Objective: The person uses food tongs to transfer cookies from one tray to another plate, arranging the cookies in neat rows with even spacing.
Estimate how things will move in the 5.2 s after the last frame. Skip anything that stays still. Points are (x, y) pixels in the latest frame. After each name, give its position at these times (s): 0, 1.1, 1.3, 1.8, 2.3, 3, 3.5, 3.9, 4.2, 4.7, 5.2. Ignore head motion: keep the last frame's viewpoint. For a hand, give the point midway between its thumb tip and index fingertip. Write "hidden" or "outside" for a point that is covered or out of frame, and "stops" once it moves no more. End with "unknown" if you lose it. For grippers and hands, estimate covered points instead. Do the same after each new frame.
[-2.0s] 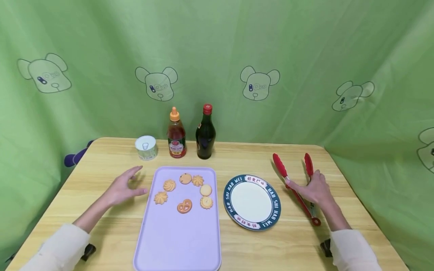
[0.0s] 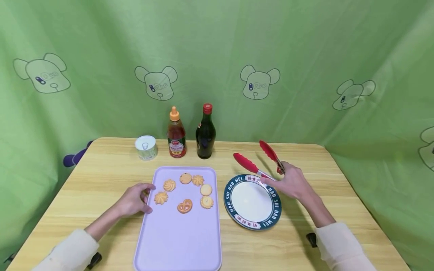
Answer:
red-tipped metal tongs: (273, 173) (234, 184) (229, 185) (227, 185) (227, 184) (241, 185) (258, 187) (269, 193) (274, 197) (275, 199) (263, 190)
flower-shaped cookie: (198, 181) (198, 181) (198, 181) (198, 181) (198, 177) (210, 174) (227, 176) (238, 181) (243, 184) (245, 188) (245, 188)
right hand: (280, 174) (241, 182) (237, 184) (233, 185) (233, 184) (247, 184) (266, 187) (277, 193) (282, 196) (283, 199) (271, 190)

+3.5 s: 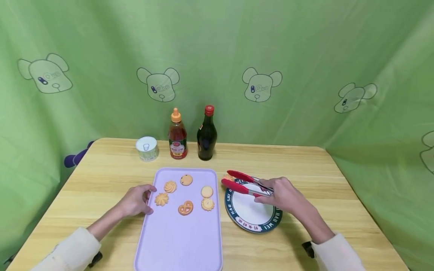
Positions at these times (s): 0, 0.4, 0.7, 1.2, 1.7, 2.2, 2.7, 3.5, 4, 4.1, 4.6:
red-tipped metal tongs: (259, 189) (270, 195) (275, 200) (276, 202) (264, 193) (238, 187) (221, 186) (215, 185) (217, 185) (219, 186) (232, 187)
flower-shaped cookie: (229, 178) (240, 183) (245, 186) (246, 191) stops
round chocolate chip cookie: (186, 180) (186, 180) (186, 180) (186, 180) (186, 180) (186, 180) (186, 180) (186, 180) (189, 177) (190, 178) (201, 179)
right hand: (267, 190) (278, 195) (284, 199) (285, 201) (272, 193) (247, 187) (230, 186) (223, 185) (226, 185) (227, 185) (240, 187)

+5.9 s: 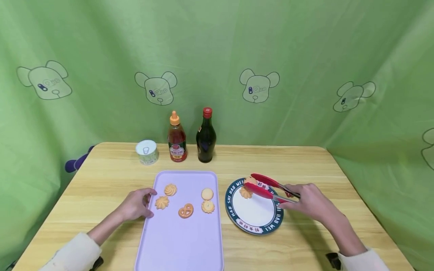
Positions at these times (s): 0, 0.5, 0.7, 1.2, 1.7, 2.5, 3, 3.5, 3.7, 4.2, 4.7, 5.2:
red-tipped metal tongs: (283, 195) (292, 201) (292, 203) (292, 204) (276, 195) (238, 197) (222, 209) (219, 213) (219, 213) (226, 209) (242, 206) (261, 206)
round chocolate chip cookie: (251, 181) (259, 188) (259, 190) stops
pretzel-shaped cookie: (186, 211) (186, 211) (186, 211) (186, 211) (186, 211) (186, 211) (186, 211) (186, 211) (185, 211) (190, 205) (207, 199) (226, 195)
right hand: (291, 195) (300, 202) (301, 204) (300, 204) (284, 195) (246, 197) (232, 208) (228, 214) (228, 213) (234, 209) (251, 207) (270, 205)

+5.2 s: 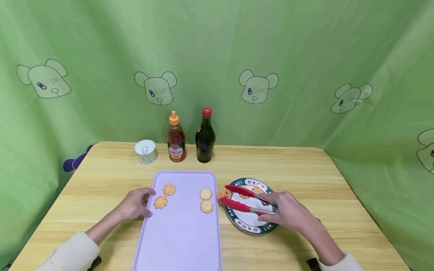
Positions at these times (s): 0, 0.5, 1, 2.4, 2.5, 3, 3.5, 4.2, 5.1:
red-tipped metal tongs: (260, 206) (271, 212) (273, 215) (224, 193) (218, 192) (202, 191) (198, 192) (199, 192) (220, 195)
pretzel-shaped cookie: (224, 195) (236, 200) (237, 203) hidden hidden hidden hidden hidden hidden
round swirl cookie: (170, 190) (170, 190) (170, 190) (170, 190) (170, 190) (170, 190) (170, 190) (171, 187) (188, 188)
right hand: (268, 205) (280, 211) (280, 215) (231, 193) (226, 193) (212, 191) (207, 192) (208, 192) (229, 196)

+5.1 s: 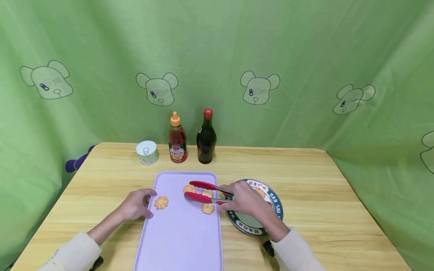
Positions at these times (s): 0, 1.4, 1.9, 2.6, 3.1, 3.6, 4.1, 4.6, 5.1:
red-tipped metal tongs: (221, 196) (282, 209) (291, 217) (291, 220) (273, 210) (248, 202) (241, 209) stops
round swirl cookie: (189, 189) (246, 196) (253, 203) (254, 206) stops
right hand: (230, 197) (289, 209) (297, 216) (296, 219) (282, 209) (257, 202) (250, 207) (248, 212) (247, 214)

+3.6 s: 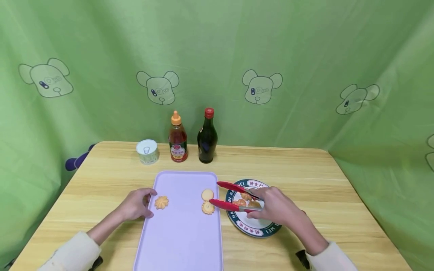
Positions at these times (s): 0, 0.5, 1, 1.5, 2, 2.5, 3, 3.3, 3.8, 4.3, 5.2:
red-tipped metal tongs: (249, 202) (242, 209) (241, 212) (240, 212) (243, 210) (254, 207) (275, 207) (288, 209) (302, 215) (306, 221) (288, 205)
scalloped ring cookie: (208, 208) (208, 208) (208, 208) (207, 207) (209, 204) (220, 199) (239, 195) (253, 195) (266, 199) (269, 204) (269, 206)
right hand: (258, 202) (251, 208) (249, 213) (248, 215) (250, 210) (263, 208) (281, 207) (294, 208) (309, 215) (313, 221) (296, 206)

